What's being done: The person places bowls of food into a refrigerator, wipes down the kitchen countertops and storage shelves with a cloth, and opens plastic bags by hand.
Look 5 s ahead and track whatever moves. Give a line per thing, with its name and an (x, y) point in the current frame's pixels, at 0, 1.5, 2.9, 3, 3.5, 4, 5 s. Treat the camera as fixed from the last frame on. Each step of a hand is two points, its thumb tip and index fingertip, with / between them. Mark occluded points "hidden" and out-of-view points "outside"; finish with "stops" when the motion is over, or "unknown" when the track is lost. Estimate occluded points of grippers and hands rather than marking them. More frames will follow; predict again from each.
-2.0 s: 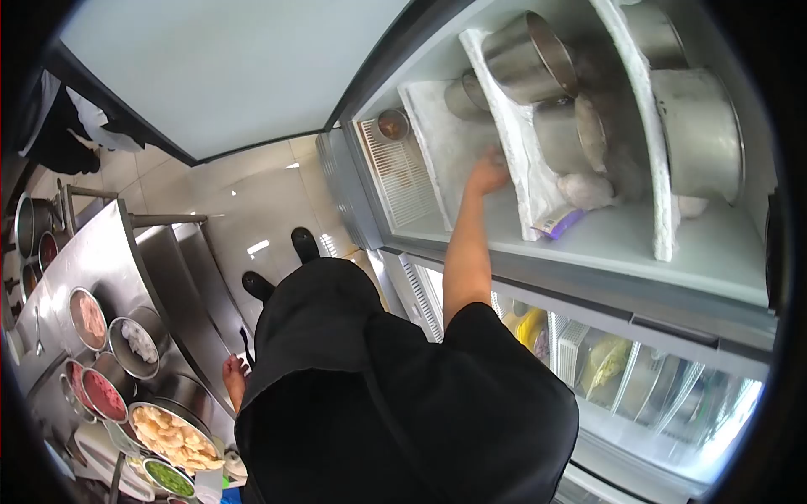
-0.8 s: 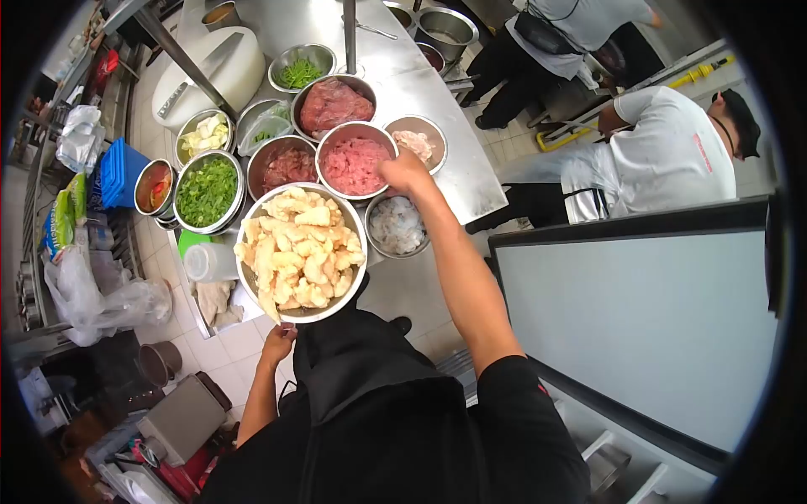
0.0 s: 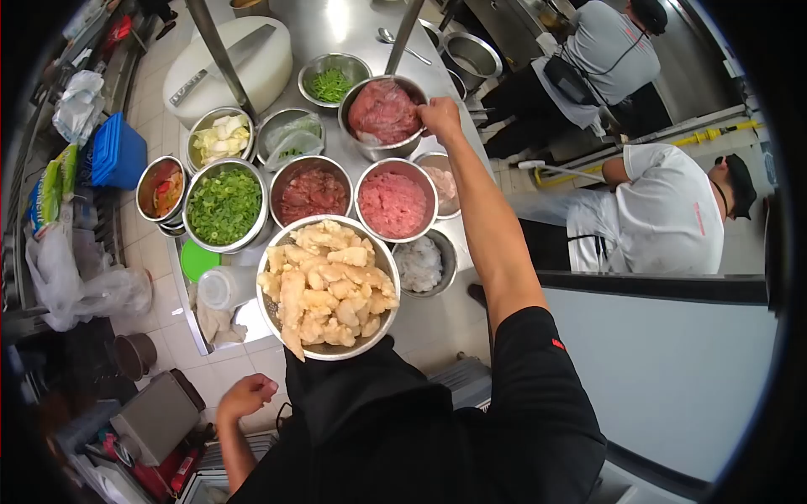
steel bowl of large raw meat pieces: (383, 115) (477, 414) hidden hidden hidden hidden (476, 434)
steel bowl of dark red sliced meat: (310, 194) (414, 65) (460, 459) (468, 456) (493, 463) stops
steel bowl of pink minced meat: (396, 200) (396, 200) (396, 200) (396, 200) (396, 200) (482, 186) hidden
steel bowl of pale pink meat: hidden hidden hidden hidden hidden (400, 217) (540, 400)
left hand: (274, 388)/(273, 392) (393, 18)/(400, 19) (455, 378)/(454, 365) (458, 361)/(454, 347) (436, 277)/(430, 264) (367, 192)/(361, 188) (540, 385)/(541, 381)
right hand: (421, 111)/(425, 118) (472, 436)/(469, 437) (461, 451)/(460, 443) (471, 443)/(469, 435) (462, 259)/(459, 257) (502, 214)/(496, 215) (487, 432)/(494, 433)

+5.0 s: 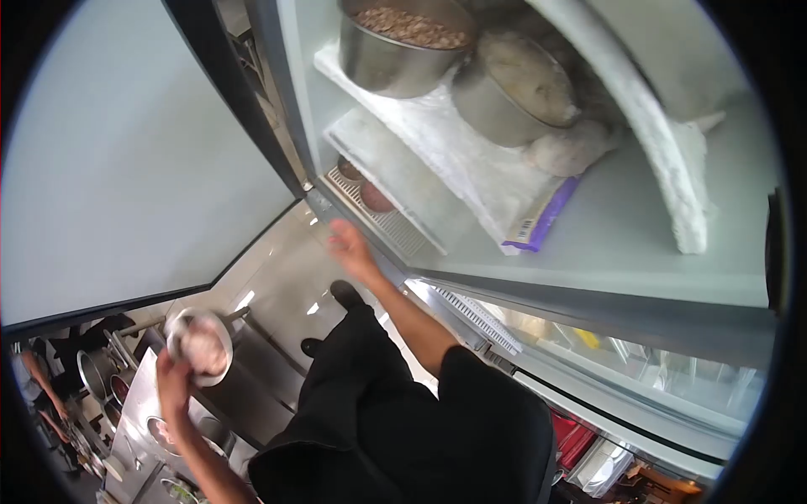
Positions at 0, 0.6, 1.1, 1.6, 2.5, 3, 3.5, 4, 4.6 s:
steel bowl of pale pink meat: (200, 346) (402, 257) (394, 290) hidden hidden hidden hidden hidden hidden
steel bowl of shrimp: (208, 446) (208, 446) (208, 446) (212, 424) hidden hidden hidden hidden hidden
shallow bowl of raw chicken slices: (161, 432) (161, 432) (161, 432) (159, 429) (336, 235) hidden hidden hidden hidden
left hand: (188, 362)/(189, 347) (311, 339)/(300, 311) (175, 462)/(175, 463) (158, 440)/(161, 440) (297, 278)/(282, 255) (204, 427)/(194, 407) outside outside outside
right hand: (335, 249)/(339, 229) (424, 227)/(439, 233) (252, 340)/(245, 331) (229, 437)/(223, 420) (367, 239)/(372, 226) (401, 170)/(405, 164) (227, 462)/(228, 457) (229, 501)/(230, 491) (268, 461)/(248, 453)

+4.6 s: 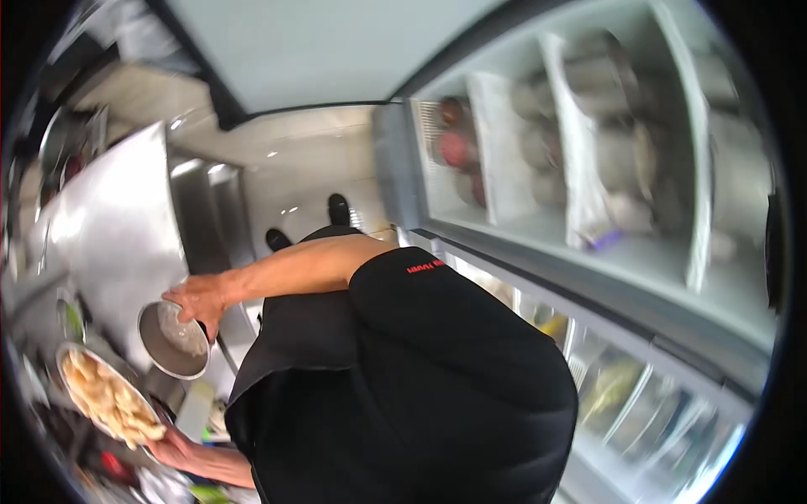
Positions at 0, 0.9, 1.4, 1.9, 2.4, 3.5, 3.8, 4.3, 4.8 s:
large bowl of battered fried pieces: (111, 394) (226, 214) (750, 190) (740, 175) hidden hidden hidden hidden hidden
deep steel pot with pale food: (174, 338) (559, 207) (568, 205) (568, 205) hidden hidden hidden hidden hidden
refrigerator door: (309, 50) (309, 50) (309, 50) (309, 50) (309, 50) outside (552, 138) (586, 230) (586, 230)
beige cleaning cloth: (230, 435) (230, 435) (230, 435) (230, 435) (230, 435) (223, 415) (187, 341) (274, 332) (190, 398)
left hand: (142, 429)/(132, 417) (127, 347)/(107, 242) (759, 169)/(751, 139) (596, 112)/(575, 83) (218, 296)/(219, 295) (232, 403)/(219, 406) (196, 332)/(190, 329) (251, 362)/(259, 353) (220, 439)/(218, 425)
right hand: (211, 340)/(191, 321) (528, 226)/(562, 236) (485, 248)/(536, 238) (423, 227)/(453, 201) (254, 214)/(240, 190) (196, 236)/(185, 208) (249, 309)/(248, 277) (293, 303)/(300, 302) (158, 379)/(152, 365)

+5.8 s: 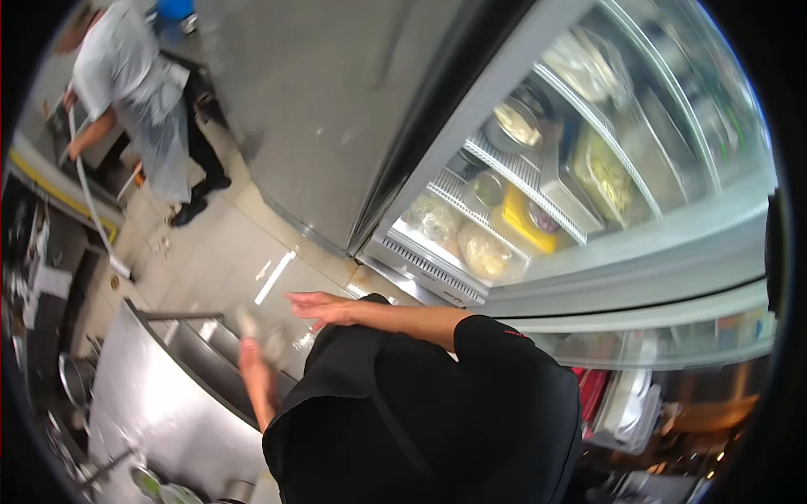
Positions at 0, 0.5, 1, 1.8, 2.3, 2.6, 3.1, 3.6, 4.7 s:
beige cleaning cloth: (258, 335) (324, 220) (460, 47) (352, 268) (245, 475) (175, 439) (121, 295) (234, 465) (123, 336)

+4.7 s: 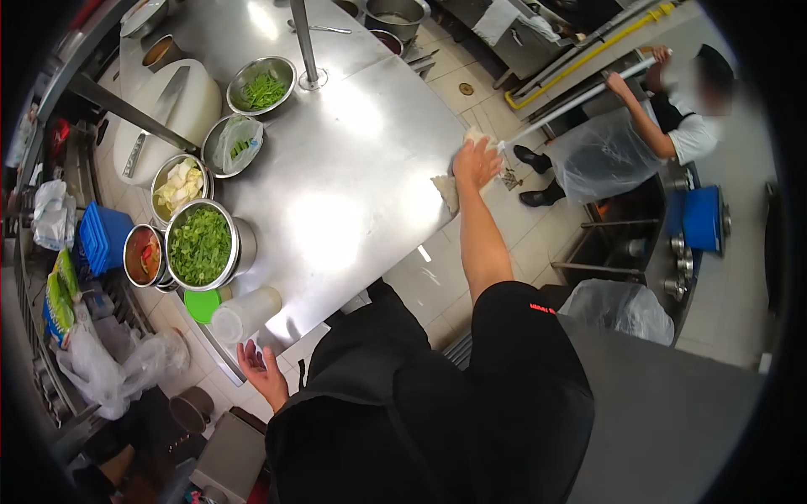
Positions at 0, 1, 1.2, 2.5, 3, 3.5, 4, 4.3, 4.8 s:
beige cleaning cloth: (464, 166) (319, 168) (399, 111) (241, 71) (239, 93) (410, 63) (235, 98) (231, 132) (251, 164)
steel bowl with plastic bag of greens: (233, 145) (233, 145) (233, 145) (279, 187) (294, 221) (295, 216) (291, 227) (290, 227) (315, 250)
left hand: (265, 350)/(240, 344) (334, 307)/(333, 289) (287, 171)/(280, 173) (276, 221)/(269, 218) (298, 256)/(292, 254) (289, 252)/(285, 248) (292, 265)/(286, 262) (294, 265)/(289, 263) (313, 291)/(304, 285)
right hand: (468, 143)/(486, 138) (318, 196)/(310, 177) (382, 121)/(386, 101) (256, 82)/(245, 77) (238, 105)/(243, 102) (404, 63)/(406, 64) (247, 114)/(240, 105) (240, 146)/(234, 144) (245, 199)/(237, 195)

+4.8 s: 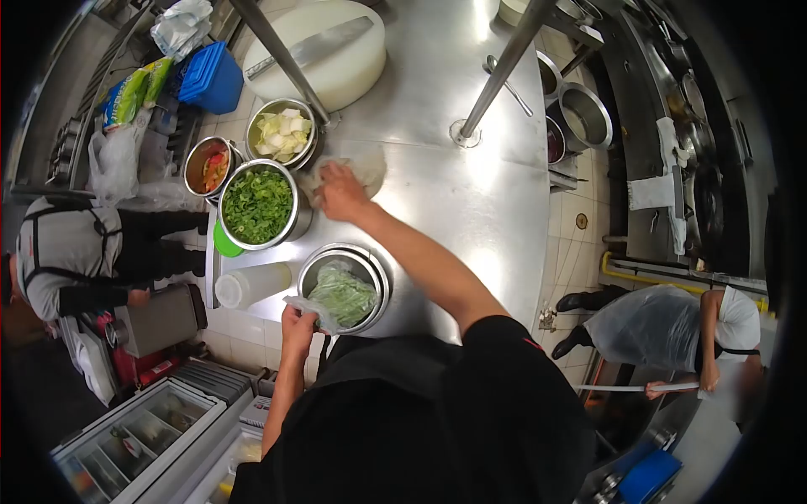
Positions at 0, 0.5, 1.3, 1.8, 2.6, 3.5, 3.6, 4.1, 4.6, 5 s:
beige cleaning cloth: (353, 173) (558, 204) (398, 73) (577, 181) (539, 152) (507, 142) (513, 150) (497, 83) outside (464, 117)
steel bowl with plastic bag of greens: (342, 290) (343, 264) (352, 264) stops
metal spoon: (507, 83) (507, 83) (507, 83) (507, 83) (536, 104) (431, 145) (432, 150) (379, 191) (376, 208) (406, 145)
left hand: (315, 312)/(314, 301) (320, 291)/(317, 284) (300, 321)/(298, 320) (422, 269)/(421, 262) (533, 116)/(524, 122) (431, 158)/(427, 169) (433, 168)/(428, 178) (382, 213)/(378, 223) (380, 230)/(377, 239) (413, 161)/(405, 171)
right hand: (325, 198)/(322, 188) (554, 207)/(557, 198) (387, 103)/(386, 97) (572, 195)/(571, 184) (510, 155)/(501, 145) (489, 144)/(487, 134) (507, 139)/(501, 135) (484, 67)/(505, 63) outside (463, 123)/(475, 115)

